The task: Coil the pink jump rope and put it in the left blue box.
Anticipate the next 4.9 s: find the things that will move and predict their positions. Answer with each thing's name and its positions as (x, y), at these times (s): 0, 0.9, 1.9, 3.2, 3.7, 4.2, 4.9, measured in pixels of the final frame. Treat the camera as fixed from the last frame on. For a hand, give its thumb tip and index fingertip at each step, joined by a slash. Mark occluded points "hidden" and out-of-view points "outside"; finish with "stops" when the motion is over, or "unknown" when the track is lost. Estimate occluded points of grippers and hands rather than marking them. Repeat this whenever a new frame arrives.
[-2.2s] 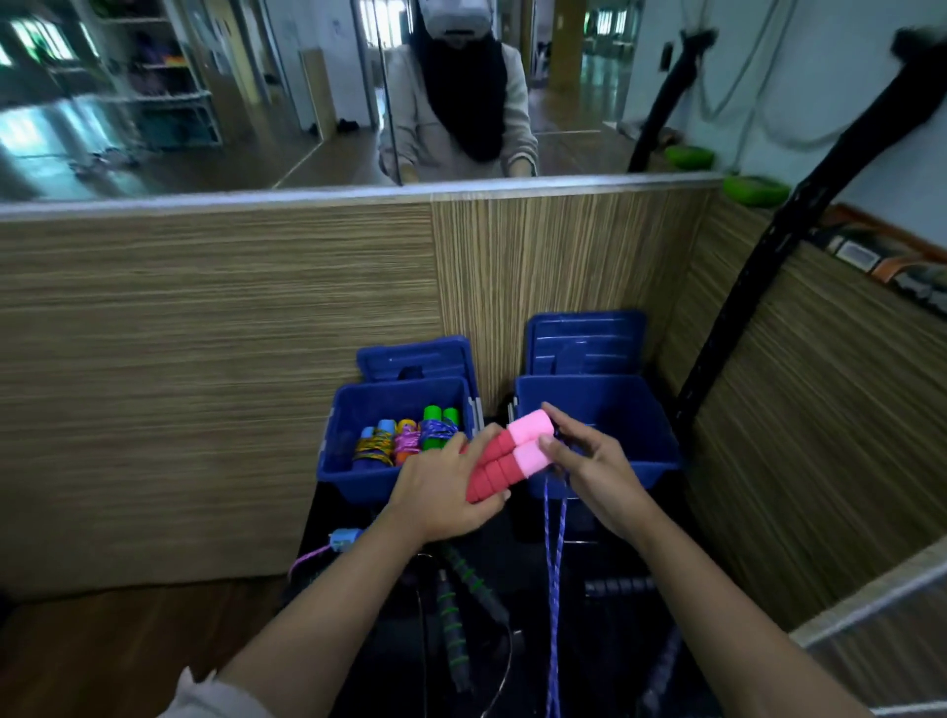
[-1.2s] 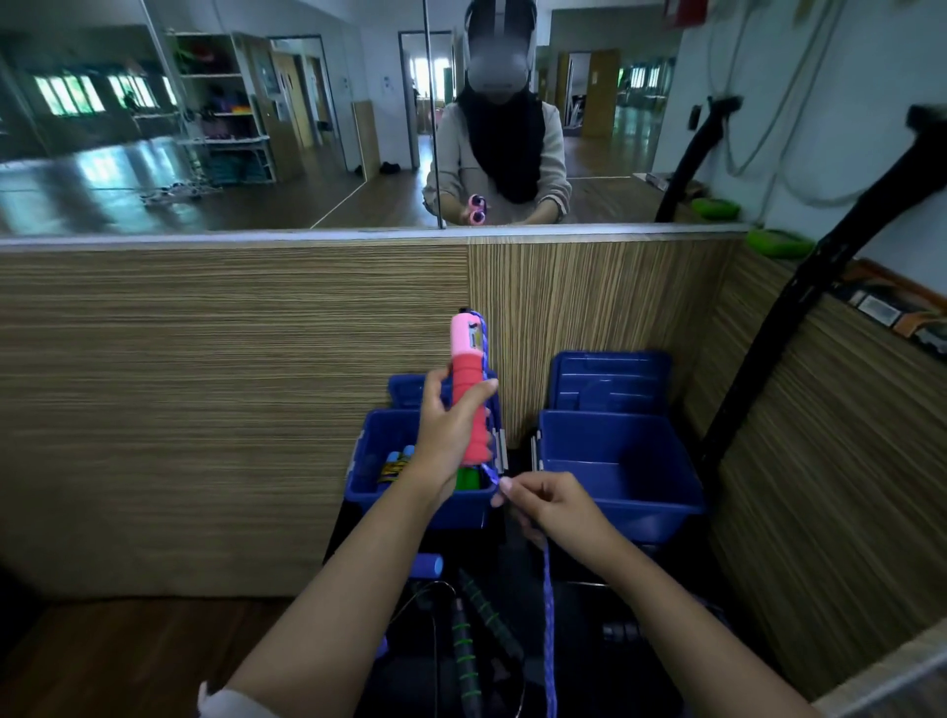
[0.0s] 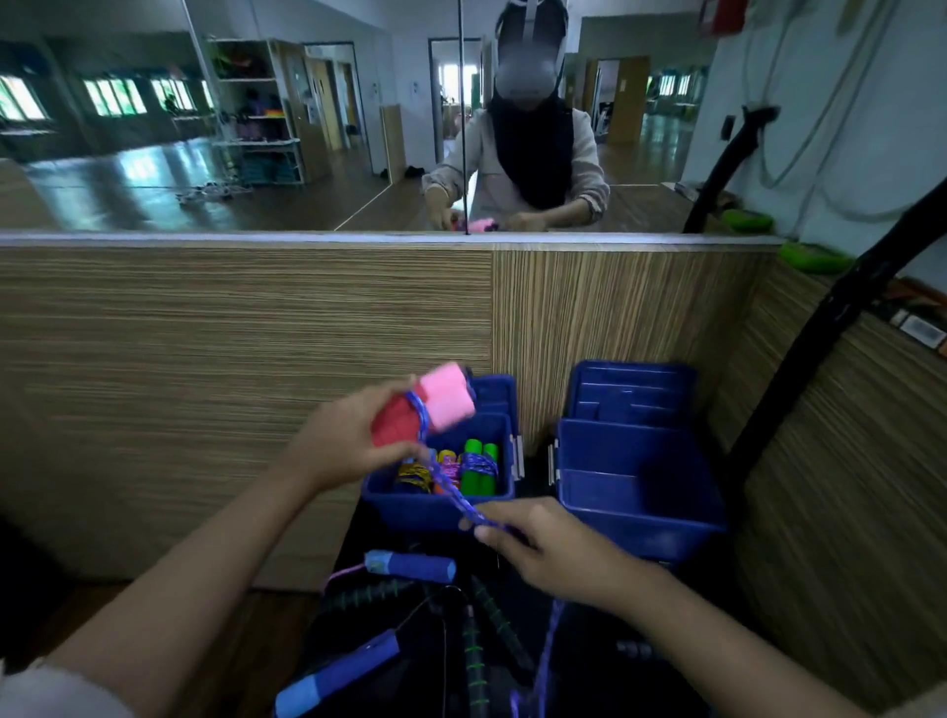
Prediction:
pink-handled jump rope with blue cord: (419, 410) (434, 485) (398, 470) (467, 521) (479, 516) (474, 526) (463, 523)
left hand: (429, 449)/(416, 377) (432, 546)/(439, 446) (400, 521)/(397, 437) (467, 575)/(458, 475) (487, 556)/(482, 462) (510, 585)/(504, 454) (492, 565)/(496, 451)
right hand: (473, 525)/(465, 532) (464, 474)/(477, 486) (450, 488)/(468, 506) (451, 466)/(458, 468) (480, 452)/(501, 469) (510, 462)/(513, 480) (528, 451)/(514, 467)

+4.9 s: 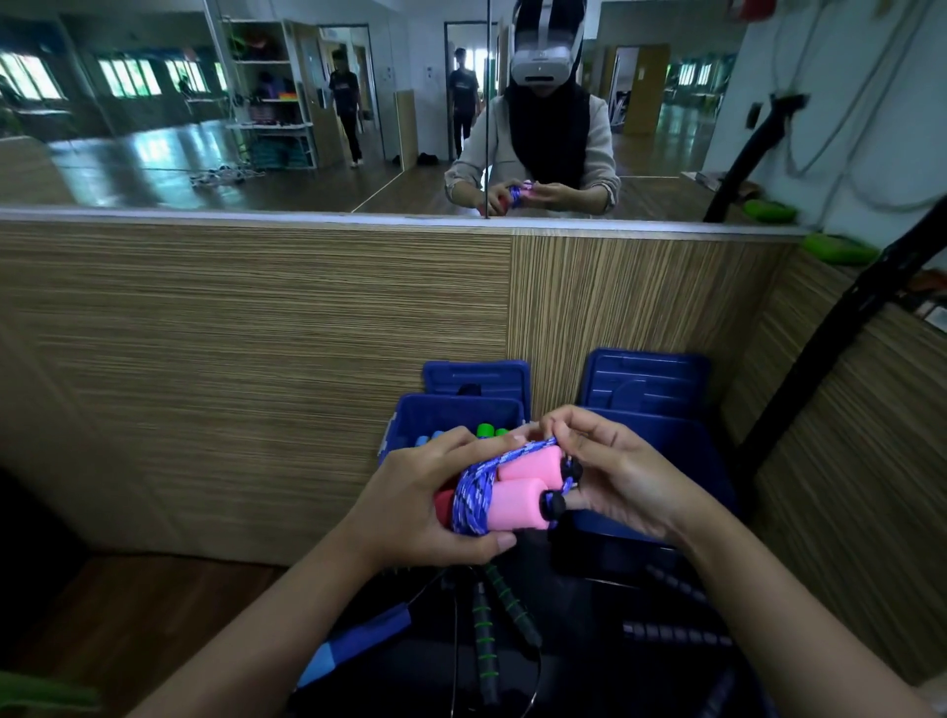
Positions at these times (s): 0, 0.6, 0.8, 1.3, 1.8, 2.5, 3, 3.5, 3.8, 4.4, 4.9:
pink-handled jump rope with blue cord: (487, 494) (487, 448) (490, 458) (503, 469) (511, 476) (507, 476) (503, 476) (500, 472) (504, 473) (498, 487) (498, 476)
left hand: (514, 535)/(520, 427) (510, 437)/(515, 401) (521, 452)/(518, 410) (517, 458)/(524, 415) (530, 468)/(540, 420) (522, 452)/(529, 407) (514, 450)/(521, 411) (514, 453)/(527, 414) (538, 478)/(533, 420) (532, 519)/(539, 437) (530, 493)/(519, 423)
right hand: (551, 427)/(537, 442) (576, 416)/(519, 395) (565, 420)/(532, 402) (576, 426)/(571, 414) (576, 460)/(567, 439) (571, 447)/(569, 417) (557, 446)/(563, 427) (571, 471)/(578, 442) (577, 459)/(581, 437) (593, 465)/(582, 467) (583, 465)/(588, 450)

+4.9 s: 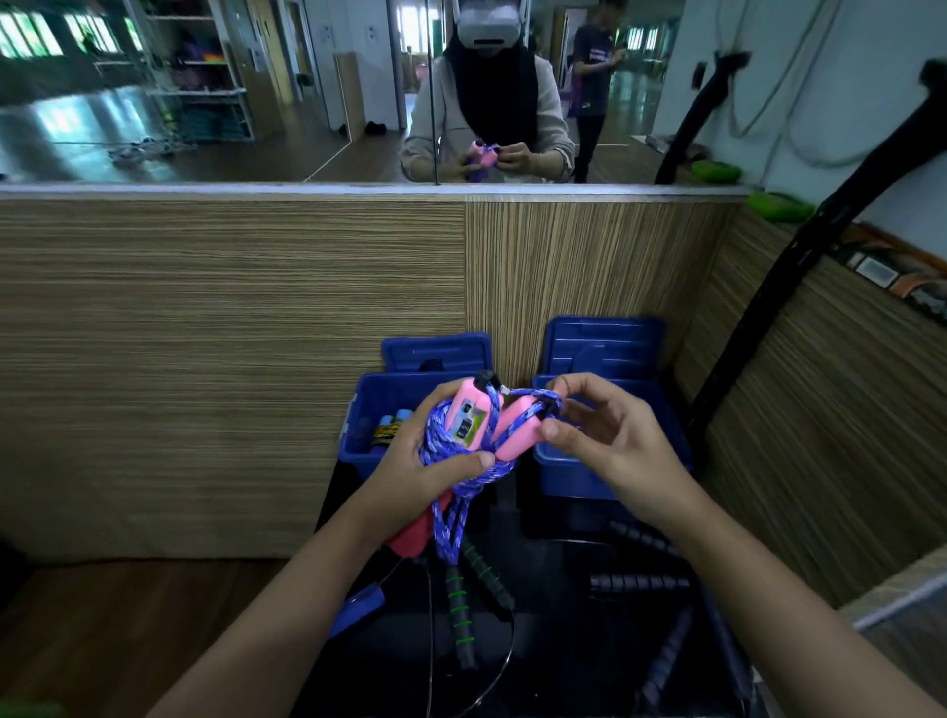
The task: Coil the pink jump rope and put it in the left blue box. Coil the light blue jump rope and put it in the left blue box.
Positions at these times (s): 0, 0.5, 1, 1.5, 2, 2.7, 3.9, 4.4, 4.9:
pink-handled jump rope with blue cord: (459, 449) (460, 424) (460, 414) (473, 405) (471, 413) (431, 416) (384, 425) stops
light blue-handled jump rope with pink cord: (357, 607) (357, 607) (357, 607) (357, 607) (357, 607) (357, 607) (357, 607) (357, 607) (306, 466)
left hand: (492, 462)/(478, 394) (491, 418)/(473, 367) (482, 383)/(467, 353) (474, 373)/(463, 374) (472, 402)/(457, 387) (424, 398)/(412, 382) (349, 432)/(342, 423) (346, 436)/(331, 437) (349, 626)/(341, 609)
right hand: (543, 430)/(548, 415) (499, 413)/(497, 386) (495, 408)/(487, 377) (491, 401)/(496, 361) (487, 404)/(482, 396) (417, 493)/(452, 376) (372, 460)/(397, 398) (373, 456)/(406, 399) (395, 549)/(394, 508)

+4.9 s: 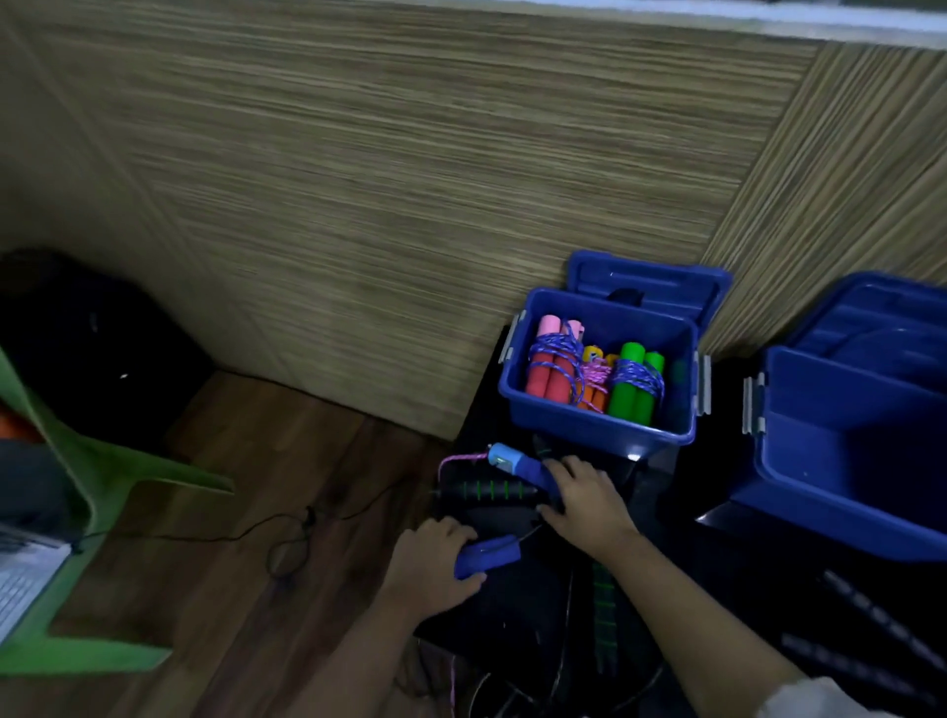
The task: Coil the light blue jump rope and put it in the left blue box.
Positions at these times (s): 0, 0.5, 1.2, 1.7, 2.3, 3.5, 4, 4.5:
light blue-handled jump rope with pink cord: (521, 469) (506, 480) (474, 583) (494, 589) (505, 608) (693, 580) (726, 612) (745, 567)
left hand: (483, 576)/(472, 546) (465, 618)/(460, 560) (466, 629)/(467, 592) (495, 621)/(478, 605) (515, 628)/(492, 558) (670, 571)/(648, 520) (686, 621)/(696, 540) (737, 593)/(698, 497)
right hand: (542, 509)/(547, 461) (535, 508)/(535, 470) (497, 563)/(479, 529) (537, 613)/(504, 547) (534, 600)/(540, 597) (692, 649)/(690, 549) (758, 682)/(707, 581) (775, 606)/(746, 525)

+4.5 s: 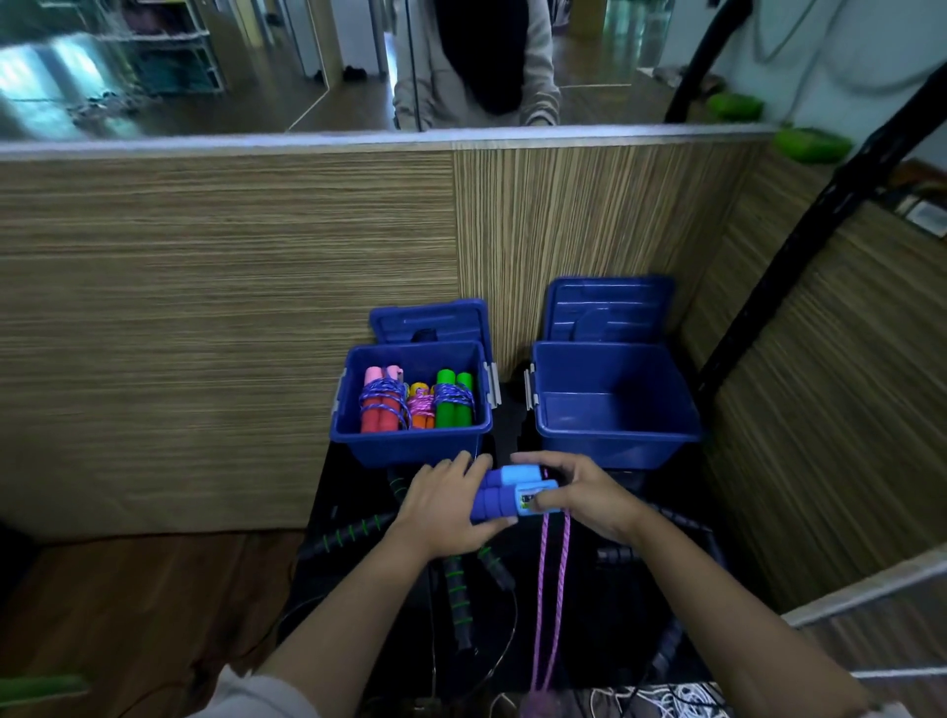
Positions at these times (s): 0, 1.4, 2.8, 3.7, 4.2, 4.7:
light blue-handled jump rope with pink cord: (507, 493) (463, 350) (513, 385) (512, 407) (458, 442) (439, 349)
left hand: (516, 517)/(486, 462) (477, 331)/(455, 306) (528, 417)/(508, 337) (527, 450)/(504, 355) (454, 433)/(451, 388) (439, 348)/(424, 306)
right hand: (532, 511)/(510, 466) (484, 410)/(475, 428) (523, 386)/(518, 387) (513, 395)/(508, 404) (472, 431)/(468, 432) (469, 426)/(455, 437)

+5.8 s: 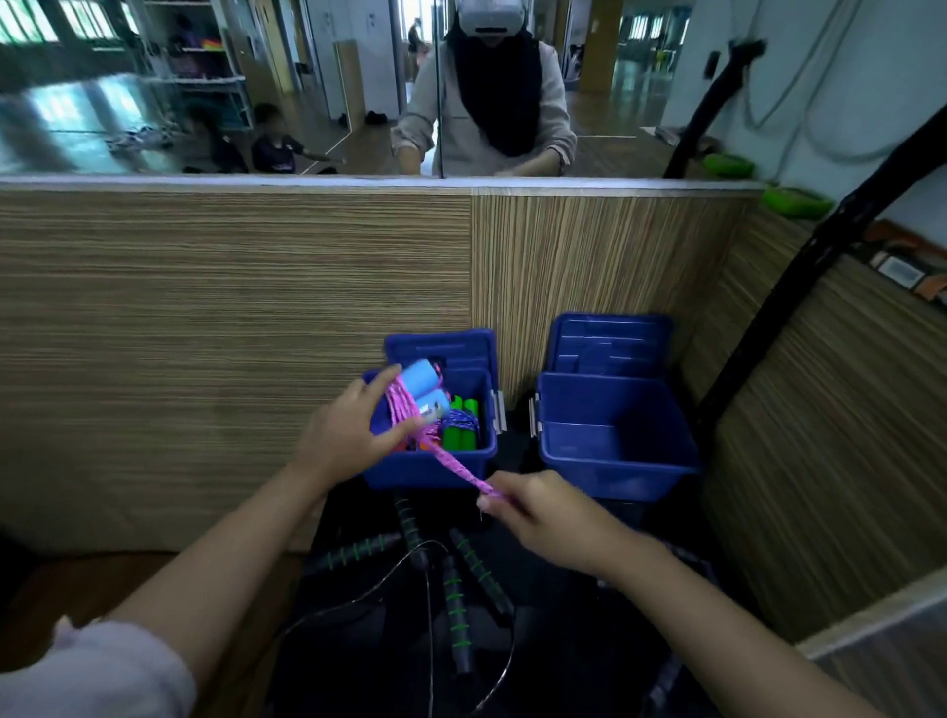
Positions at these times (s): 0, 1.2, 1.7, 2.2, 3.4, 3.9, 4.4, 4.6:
light blue-handled jump rope with pink cord: (407, 407) (505, 433) (515, 409) (514, 424) (511, 445) (501, 446) (495, 438) (491, 430)
left hand: (423, 420)/(398, 367) (531, 478)/(499, 394) (550, 426)/(513, 351) (547, 446)/(516, 369) (548, 476)/(510, 389) (538, 474)/(500, 395) (530, 466)/(495, 381) (529, 454)/(491, 378)
right hand: (480, 498)/(493, 508) (544, 427)/(537, 417) (552, 425)/(551, 421) (562, 372)/(549, 384) (528, 436)/(534, 408) (530, 435)/(532, 404) (527, 426)/(534, 379) (523, 418)/(530, 367)

